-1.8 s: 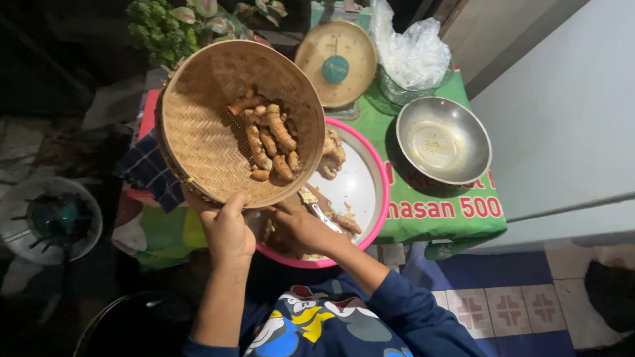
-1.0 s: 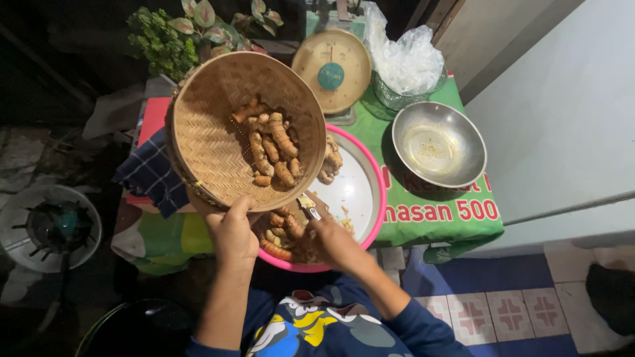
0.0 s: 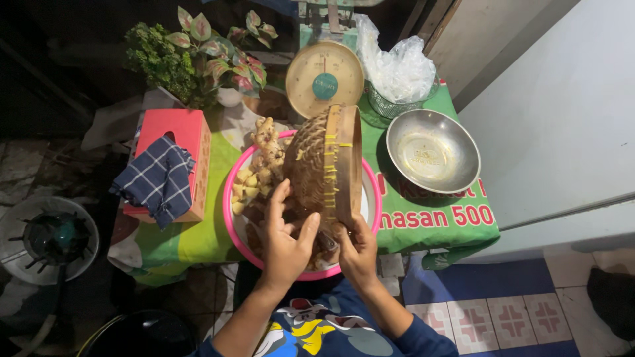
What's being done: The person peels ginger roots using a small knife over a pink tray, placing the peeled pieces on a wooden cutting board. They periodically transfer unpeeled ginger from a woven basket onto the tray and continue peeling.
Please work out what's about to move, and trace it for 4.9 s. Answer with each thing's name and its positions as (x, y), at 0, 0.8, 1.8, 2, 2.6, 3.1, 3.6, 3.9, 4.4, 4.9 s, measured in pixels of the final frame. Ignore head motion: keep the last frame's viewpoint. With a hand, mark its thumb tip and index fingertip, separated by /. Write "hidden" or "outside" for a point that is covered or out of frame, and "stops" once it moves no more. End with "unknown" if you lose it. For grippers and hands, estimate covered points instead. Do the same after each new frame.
woven bamboo basket: (325, 169) (371, 177) (432, 132) (445, 134) (447, 139) (441, 140) stops
small knife: (310, 220) (310, 220) (310, 220) (310, 220) (310, 220) (310, 220) (295, 210) (288, 214) (283, 215) (297, 204)
ridged turmeric root: hidden (265, 209) (265, 209) (265, 209) (265, 209) (265, 209) (265, 209) (265, 209) (265, 209) (274, 230)
left hand: (318, 216)/(289, 180) (299, 221)/(291, 202) (301, 231)/(300, 215) (300, 230)/(300, 215) (296, 228)/(296, 215) (282, 225)/(285, 215) (251, 229)/(252, 217) (265, 233)/(269, 220) (255, 229)/(258, 219) (260, 235)/(269, 218)
right hand: (338, 225)/(336, 212) (400, 213)/(394, 196) (445, 182)/(447, 169) (429, 190)/(430, 167) (434, 188)/(432, 167) (332, 217)/(326, 205) (312, 228)/(306, 208) (291, 238)/(298, 223) (288, 227)/(291, 219) (301, 213)/(305, 202)

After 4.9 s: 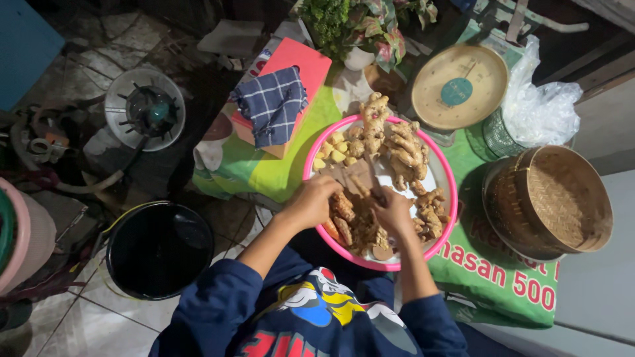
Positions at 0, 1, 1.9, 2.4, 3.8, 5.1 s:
wooden cutting board with handle: (363, 198) (363, 198) (363, 198) (363, 198) (399, 178) (393, 178)
small knife: (376, 188) (428, 207) (392, 194) (373, 188) hidden hidden
small partly peeled ginger piece: hidden hidden hidden (356, 225) (357, 204) (315, 155)
ridged turmeric root: (340, 201) (329, 207) (322, 188) (318, 177) stops
left hand: (325, 200)/(341, 188) (317, 199)/(331, 199) (335, 203)/(339, 202) (345, 237)/(355, 223) (352, 211)/(358, 200) (318, 161)/(312, 151)
right hand: (368, 198)/(374, 190) (418, 223)/(426, 218) (350, 225)/(356, 218) (365, 204)/(378, 189) (414, 191)/(425, 177) (319, 153)/(332, 124)

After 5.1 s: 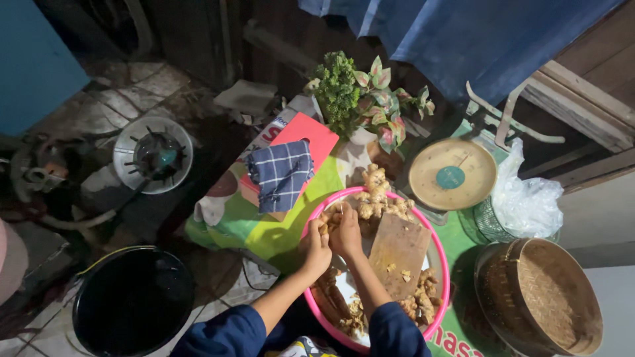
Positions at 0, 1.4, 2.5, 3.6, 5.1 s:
wooden cutting board with handle: (397, 263) (351, 271) (390, 276) (427, 268) (441, 262)
small partly peeled ginger piece: (323, 228) hidden (359, 259) (365, 269) (372, 278)
left hand: (326, 234)/(322, 224) (335, 278)/(338, 274) (358, 263)/(358, 250) (366, 274)/(366, 265) (365, 285)/(372, 273)
right hand: (328, 227)/(344, 201) (350, 292)/(361, 293) (411, 297)/(422, 279) (420, 294)/(421, 283) (382, 311)/(383, 287)

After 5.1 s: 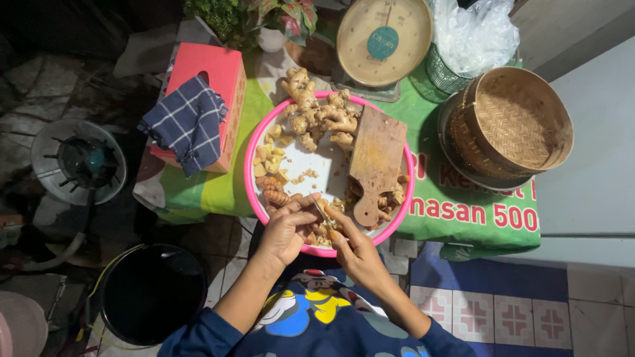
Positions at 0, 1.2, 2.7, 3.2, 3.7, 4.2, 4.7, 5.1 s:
small knife: (325, 216) (326, 207) (325, 214) (328, 207) (326, 209) (330, 206) (326, 207) (338, 203)
small partly peeled ginger piece: (317, 203) (327, 211) (323, 205) (329, 216) (327, 214) (327, 221) (330, 217) (328, 224)
left hand: (312, 214)/(318, 197) (319, 216)/(323, 202) (314, 216)/(319, 197) (322, 218)/(325, 207) (320, 218)/(324, 208) (322, 222)/(327, 211) (319, 220)/(323, 207) (322, 223)/(329, 210)
right hand: (332, 234)/(327, 210) (335, 230)/(332, 205) (335, 233)/(336, 210) (335, 227)/(334, 208) (332, 228)/(332, 207) (336, 223)/(332, 205) (336, 228)/(333, 206) (346, 217)/(336, 212)

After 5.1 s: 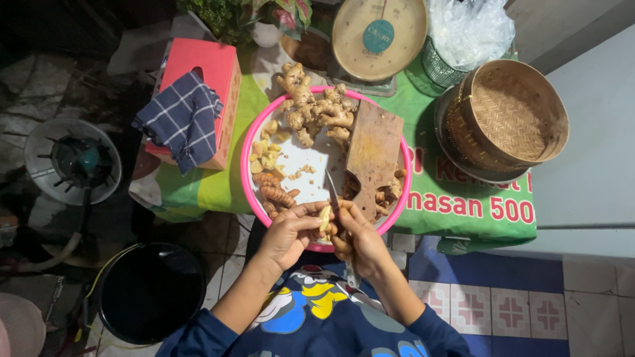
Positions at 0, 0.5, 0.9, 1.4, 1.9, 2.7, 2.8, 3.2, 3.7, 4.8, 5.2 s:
small knife: (334, 198) (330, 214) (323, 214) (316, 213) (307, 212) (319, 210) (322, 210) (340, 204) (319, 215) stops
small partly peeled ginger piece: (324, 220) (317, 203) (318, 204) (312, 203) (307, 230) (322, 222) (325, 220) (319, 211) (314, 204) (318, 210) (319, 222)
left hand: (318, 219)/(326, 205) (312, 211)/(317, 195) (314, 216)/(318, 202) (306, 215)/(309, 198) (302, 226)/(307, 218) (316, 219)/(319, 211) (319, 222)/(323, 214) (315, 217)/(320, 199) (312, 217)/(313, 189) (312, 217)/(318, 200) (314, 217)/(319, 206)
right hand: (343, 212)/(333, 207) (335, 225)/(331, 202) (329, 233)/(325, 209) (323, 233)/(319, 208) (313, 232)/(312, 216) (330, 234)/(325, 211) (331, 230)/(327, 210) (346, 215)/(335, 202) (329, 237)/(326, 209) stops

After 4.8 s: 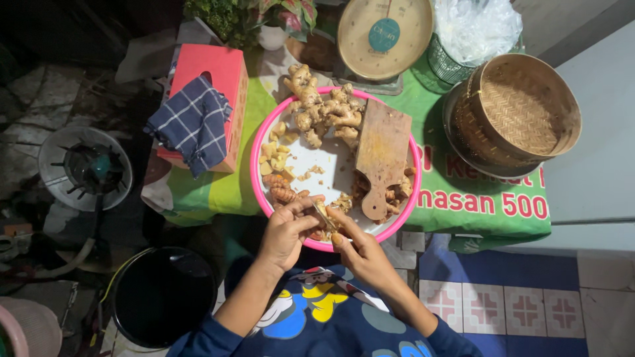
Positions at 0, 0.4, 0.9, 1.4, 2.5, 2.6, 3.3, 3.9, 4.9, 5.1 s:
small knife: (325, 218) (324, 215) (327, 214) (347, 201) (324, 215) (323, 215) (327, 218) (328, 210) (328, 207) (338, 200)
small partly peeled ginger piece: (321, 211) (323, 222) (325, 230) (324, 210) (317, 205) (316, 203) (318, 206) (329, 222) (326, 219) (326, 211)
left hand: (315, 218)/(322, 201) (317, 218)/(322, 207) (323, 225)/(330, 218) (316, 214)/(321, 195) (313, 216)/(314, 193) (311, 215)/(313, 191) (316, 215)/(315, 192) (323, 219)/(324, 202) (325, 219)/(330, 202) (323, 213)/(330, 196)
right hand: (334, 237)/(329, 210) (336, 235)/(330, 212) (338, 230)/(333, 212) (353, 215)/(342, 202) (331, 233)/(327, 211) (334, 237)/(327, 211) (336, 238)/(327, 211) (334, 231)/(332, 210) (336, 225)/(331, 205) (347, 218)/(335, 204)

